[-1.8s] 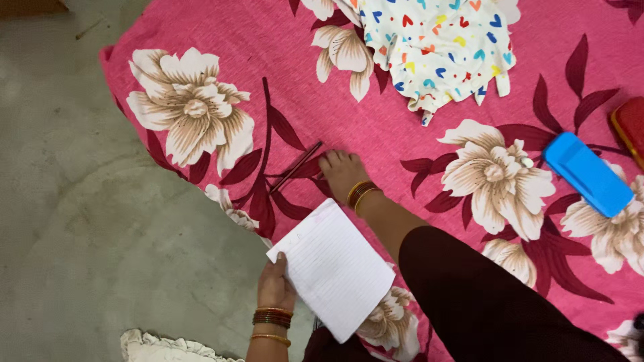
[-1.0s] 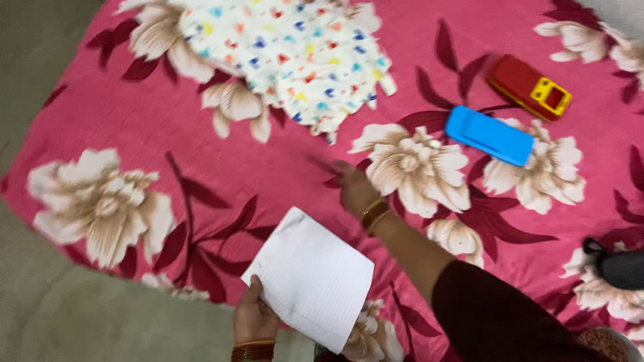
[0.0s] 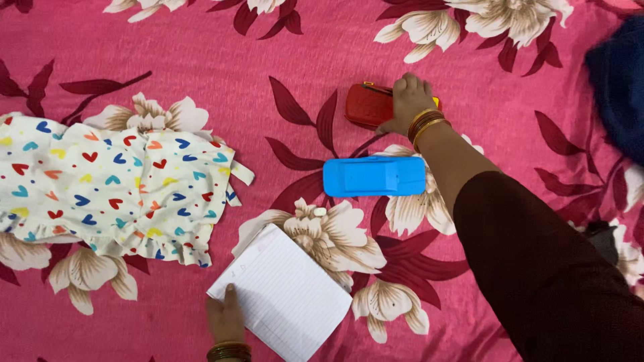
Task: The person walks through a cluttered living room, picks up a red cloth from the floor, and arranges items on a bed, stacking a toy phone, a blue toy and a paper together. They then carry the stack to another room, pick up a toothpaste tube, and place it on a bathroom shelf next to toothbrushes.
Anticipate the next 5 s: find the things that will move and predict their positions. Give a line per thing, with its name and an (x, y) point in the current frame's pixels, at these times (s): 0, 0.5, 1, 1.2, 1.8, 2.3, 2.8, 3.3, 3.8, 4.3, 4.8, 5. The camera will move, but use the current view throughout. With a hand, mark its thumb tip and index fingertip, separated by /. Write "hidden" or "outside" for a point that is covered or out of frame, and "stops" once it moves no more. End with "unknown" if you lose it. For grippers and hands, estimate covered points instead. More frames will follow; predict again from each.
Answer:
dark brown pencil: (382, 89) (377, 164) (302, 278) (298, 291) (287, 331) (252, 342) outside (252, 347) (240, 361) outside hidden hidden
red and yellow phone-shaped pencil case: (390, 108) (364, 186) (301, 299) (291, 307) (286, 301) (286, 291) (245, 338) (255, 315) (255, 319) (257, 329) (239, 345) (251, 340)
small white eraser: (320, 211) (320, 211) (320, 211) (320, 211) (320, 211) (320, 211) (320, 211) (288, 276) (252, 348) (251, 361) hidden hidden
left hand: (229, 287)/(226, 291) (241, 272)/(207, 267) (261, 299)/(297, 264) (231, 308)/(280, 266) (218, 314)/(263, 272) (206, 326)/(246, 285) (191, 352)/(213, 325) (201, 331)/(220, 307) (195, 337)/(225, 305) (188, 352)/(223, 313) (193, 349)/(219, 314) (235, 328)/(241, 311)
right hand: (381, 135)/(400, 86) (358, 215)/(382, 186) (297, 348)/(318, 278) (310, 333)/(319, 285) (290, 357)/(303, 326) outside/(276, 341) (364, 196)/(365, 153) (301, 241)/(295, 228) (320, 215)/(320, 194) (293, 269)/(301, 250) outside outside/(265, 337)

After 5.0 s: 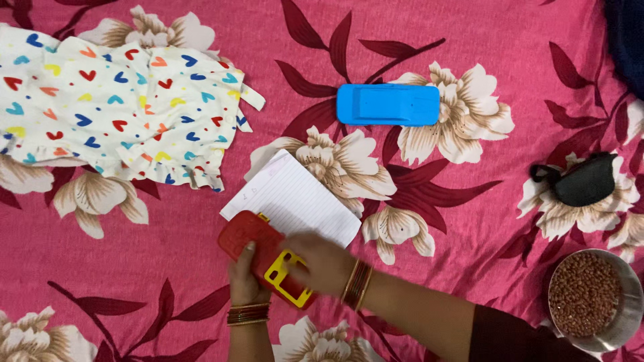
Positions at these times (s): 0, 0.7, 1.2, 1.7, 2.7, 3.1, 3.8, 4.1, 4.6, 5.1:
white lined notebook: (290, 206) (290, 206) (290, 206) (290, 206) outside outside outside outside outside outside
red and yellow phone-shaped pencil case: (268, 257) (273, 242) (286, 240) (282, 253) (267, 347) outside outside outside outside outside
blue car-shaped pencil case: (387, 105) (387, 105) (388, 110) (323, 200) (335, 327) outside outside outside outside outside
left hand: (251, 247)/(255, 234) (251, 227)/(252, 220) (273, 228)/(264, 218) (266, 241)/(259, 231) (238, 335)/(254, 307) outside outside outside outside outside
right hand: (289, 270)/(283, 249) (356, 187)/(362, 156) (390, 132)/(389, 83) (324, 232)/(344, 178) (330, 342)/(326, 295) outside outside outside outside outside

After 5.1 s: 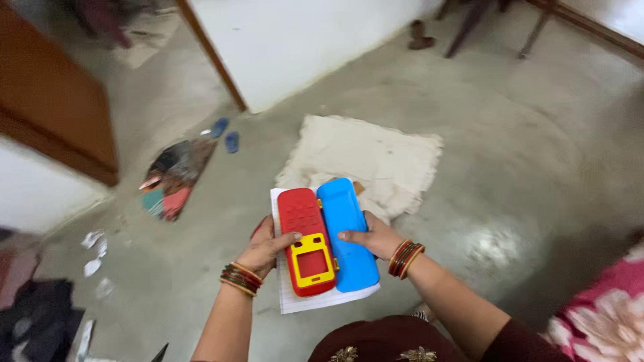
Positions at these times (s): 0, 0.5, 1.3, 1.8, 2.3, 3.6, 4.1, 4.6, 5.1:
white lined notebook: (323, 249) (203, 256) (89, 128) (27, 91) (30, 51) outside outside outside outside
red and yellow phone-shaped pencil case: (306, 241) (208, 253) (108, 153) (54, 113) (52, 73) outside outside outside outside
blue car-shaped pencil case: (347, 235) (239, 230) (124, 122) (63, 86) (63, 53) outside outside outside outside
left hand: (301, 235)/(293, 214) (176, 250)/(179, 234) (64, 139)/(75, 143) (9, 98)/(24, 106) (9, 51)/(25, 61) outside outside outside outside
right hand: (342, 234)/(348, 219) (228, 227)/(233, 214) (112, 117)/(118, 117) (49, 77)/(64, 81) (50, 41)/(66, 45) outside outside outside outside

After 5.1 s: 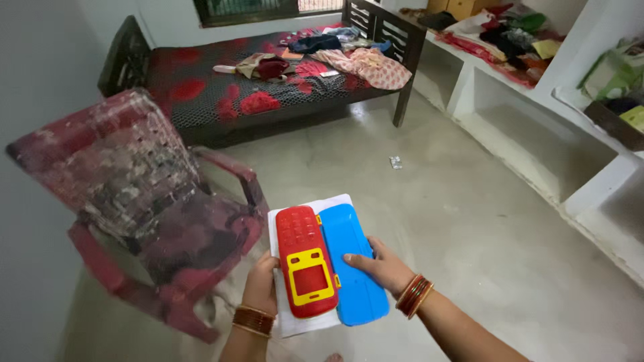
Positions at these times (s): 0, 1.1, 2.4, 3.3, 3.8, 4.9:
white lined notebook: (322, 266) (337, 99) (296, 52) (302, 64) stops
red and yellow phone-shaped pencil case: (306, 261) (329, 98) (296, 50) (301, 61) (304, 56) (304, 56)
blue car-shaped pencil case: (353, 264) (356, 79) (309, 34) (312, 47) (313, 52) (306, 35)
left hand: (280, 261)/(291, 245) (319, 94)/(320, 92) (286, 47)/(288, 46) (293, 58)/(294, 60) (287, 52)/(283, 58) (245, 54)/(246, 55)
right hand: (347, 256)/(352, 243) (353, 83)/(351, 90) (309, 43)/(310, 47) (312, 56)/(315, 61) (315, 62)/(318, 65) (276, 63)/(273, 66)

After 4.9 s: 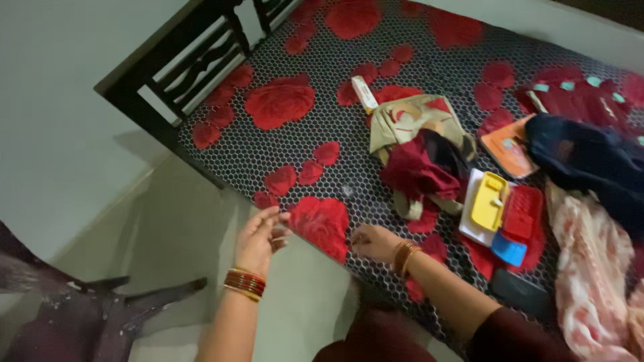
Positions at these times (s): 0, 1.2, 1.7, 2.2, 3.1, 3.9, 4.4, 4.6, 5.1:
white toothpaste box: (364, 95) (365, 95) (264, 188) outside outside outside outside outside outside
left hand: (268, 218)/(278, 211) (300, 205)/(300, 204) (262, 203)/(254, 213) outside outside outside outside outside outside
right hand: (354, 246)/(352, 237) (359, 122)/(361, 115) (287, 219)/(276, 199) outside outside outside outside outside outside

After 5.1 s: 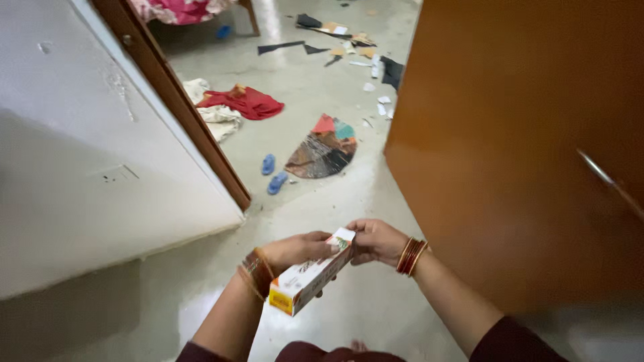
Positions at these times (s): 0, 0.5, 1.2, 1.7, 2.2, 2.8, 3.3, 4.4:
white toothpaste box: (312, 271) (262, 154) (278, 72) (253, 52) (240, 26) (239, 6) (220, 4) hidden
white toothpaste tube: hidden hidden hidden (266, 34) (267, 8) outside outside outside
left hand: (332, 249)/(338, 246) (272, 121)/(285, 134) (284, 53)/(288, 63) (251, 35)/(257, 42) (236, 14)/(243, 22) outside/(235, 4) outside/(215, 4) outside
right hand: (349, 240)/(340, 239) (296, 139)/(291, 142) (297, 54)/(289, 59) (266, 24)/(264, 33) outside outside outside outside

